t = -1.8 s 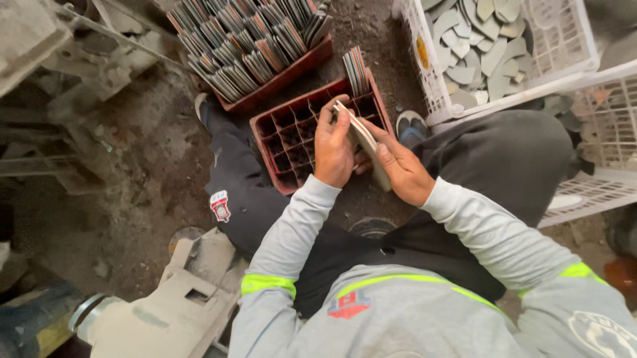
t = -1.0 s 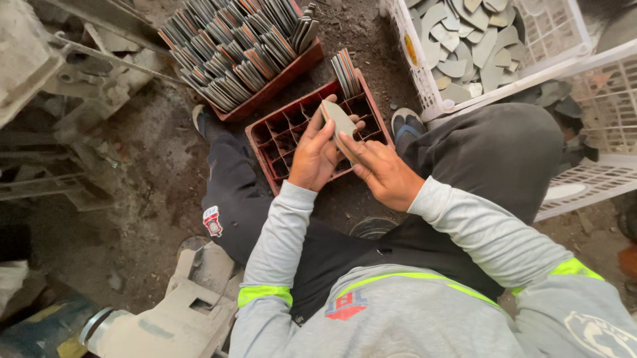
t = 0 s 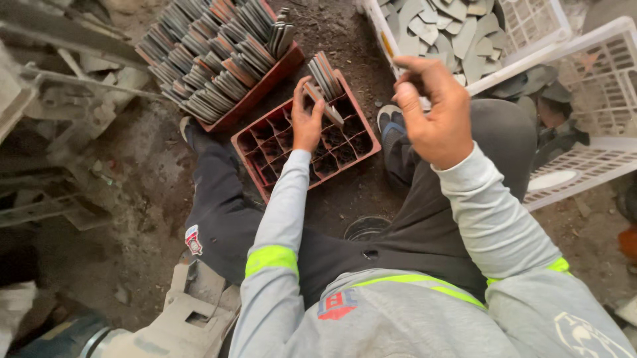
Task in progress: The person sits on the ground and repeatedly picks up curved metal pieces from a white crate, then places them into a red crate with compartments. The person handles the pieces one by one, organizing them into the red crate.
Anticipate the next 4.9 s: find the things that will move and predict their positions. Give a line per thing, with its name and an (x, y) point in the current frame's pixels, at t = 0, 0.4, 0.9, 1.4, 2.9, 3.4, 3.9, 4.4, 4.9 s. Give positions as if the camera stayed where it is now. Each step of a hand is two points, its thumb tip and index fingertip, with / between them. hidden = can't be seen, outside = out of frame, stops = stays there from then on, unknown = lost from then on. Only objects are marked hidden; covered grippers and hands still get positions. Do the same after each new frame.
stack of curved gray and orange pieces: (323, 105) (346, 97) (345, 91) stops
stack of curved gray pieces: hidden hidden hidden hidden (432, 34) (318, 128) (293, 115) (290, 108) (284, 113)
left hand: (324, 99)/(309, 74) (349, 92)/(338, 66) (350, 96)/(337, 70) (344, 109)/(323, 80) (309, 130)/(293, 98) (314, 109)/(304, 81) (258, 103)/(269, 87) (270, 102)/(278, 86) (254, 104)/(263, 86)
right hand: (403, 85)/(399, 61) (391, 106)/(388, 78) (380, 116)/(376, 86) (408, 116)/(401, 90) (450, 31)/(466, 16) (317, 104)/(314, 70) (344, 76)/(342, 78) (309, 129)/(296, 96) (308, 134)/(293, 112)

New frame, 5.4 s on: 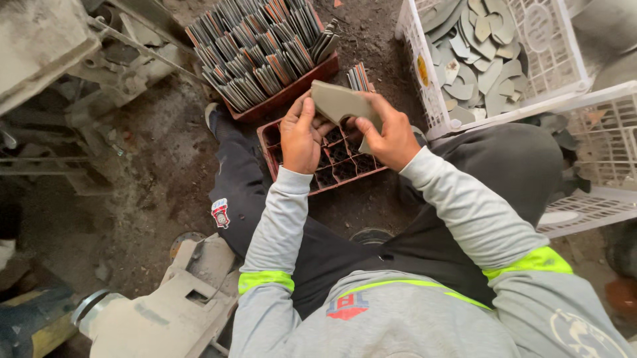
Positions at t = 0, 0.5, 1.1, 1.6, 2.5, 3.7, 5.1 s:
stack of curved gray pieces: (346, 105) (328, 116) (322, 134) (319, 142) (319, 144) (336, 135) (332, 121)
curved dark gray piece: hidden hidden hidden (501, 146) (570, 179) (333, 139) hidden
left hand: (305, 100)/(318, 86) (299, 98)/(315, 79) (306, 112)/(313, 99) (309, 122)/(314, 110) (303, 114)/(305, 111) (308, 111)/(316, 106) (304, 102)/(307, 84)
right hand: (362, 119)/(359, 91) (342, 150)/(326, 121) (631, 85)/(625, 76) (489, 133)/(484, 141) (600, 163)/(597, 168) (350, 149)/(336, 128) (374, 126)/(372, 86)

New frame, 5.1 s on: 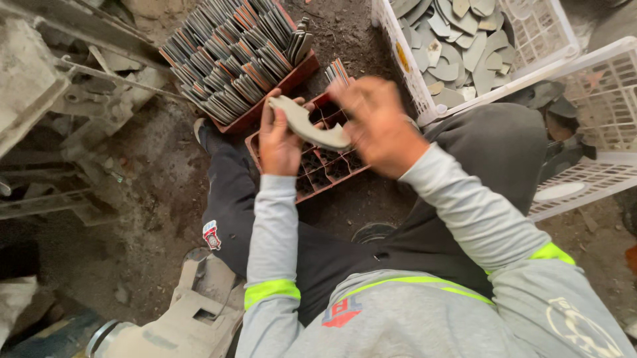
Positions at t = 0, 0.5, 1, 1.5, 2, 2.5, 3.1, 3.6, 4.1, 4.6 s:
stack of curved gray pieces: (307, 127) (349, 100) (354, 109) (356, 108) (357, 103) stops
stack of curved pale gray pieces: hidden hidden hidden hidden hidden (468, 11) (491, 15) (455, 26) (313, 117) (308, 129)
left hand: (280, 110)/(281, 91) (342, 86)/(335, 70) (349, 94)/(341, 76) (358, 101)/(348, 80) (334, 106)/(328, 70) (286, 164)/(279, 144) (294, 155)/(288, 134) (339, 125)/(337, 101) (293, 112)/(308, 100) (297, 113)/(314, 104)
right hand: (347, 128)/(337, 89) (389, 97)/(381, 75) (385, 105)/(377, 82) (378, 113)/(374, 89) (444, 80)/(444, 55) (468, 16)/outside (490, 28)/(503, 30) (504, 45)/(507, 58) (420, 99)/(419, 86) (392, 144)/(392, 139)

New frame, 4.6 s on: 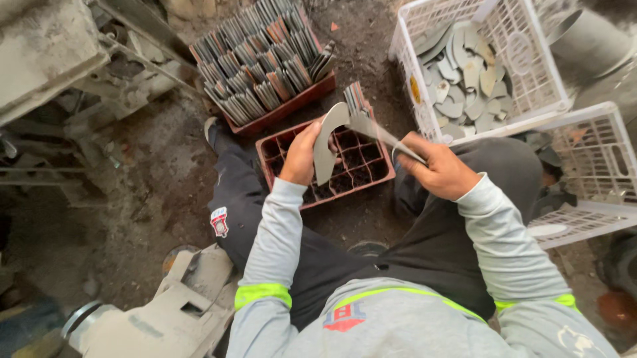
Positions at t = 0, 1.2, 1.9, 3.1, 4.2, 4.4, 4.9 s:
stack of curved pale gray pieces: (326, 141) (342, 148) (321, 160) (342, 161) (354, 166) (352, 162) (335, 161)
curved dark gray piece: hidden hidden (535, 167) outside (359, 132) (354, 135) (333, 165)
left hand: (317, 125)/(333, 121) (316, 128)/(328, 112) (304, 134)/(307, 126) (320, 142)/(320, 140) (326, 137)/(335, 134) (326, 137)/(334, 135) (311, 138)/(316, 132)
right hand: (404, 165)/(404, 161) (368, 193)/(352, 165) (538, 159)/(536, 165) outside (367, 158)/(364, 137) (366, 161)/(359, 151) (344, 179)/(339, 148)

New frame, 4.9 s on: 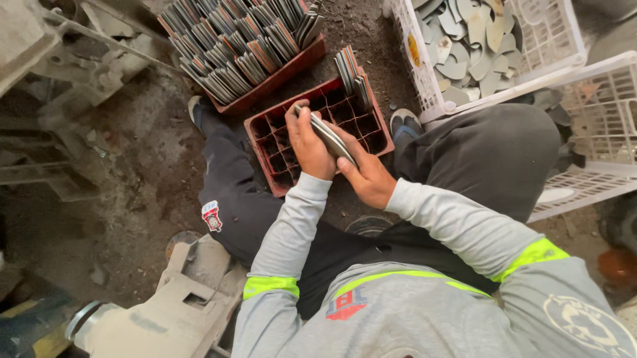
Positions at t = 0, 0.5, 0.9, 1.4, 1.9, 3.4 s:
stack of curved pale gray pieces: (330, 138) (336, 132) (332, 122) (339, 110) (352, 92) (360, 97)
left hand: (303, 113)/(308, 105) (312, 110)/(317, 98) (308, 111)/(312, 92) (314, 100)/(319, 80) (346, 83)/(340, 63) (329, 86)/(325, 66)
right hand: (341, 157)/(333, 123) (346, 157)/(336, 122) (350, 151)/(335, 120) (356, 142)/(345, 103) (430, 92)/(428, 66) (541, 11)/(539, 6)

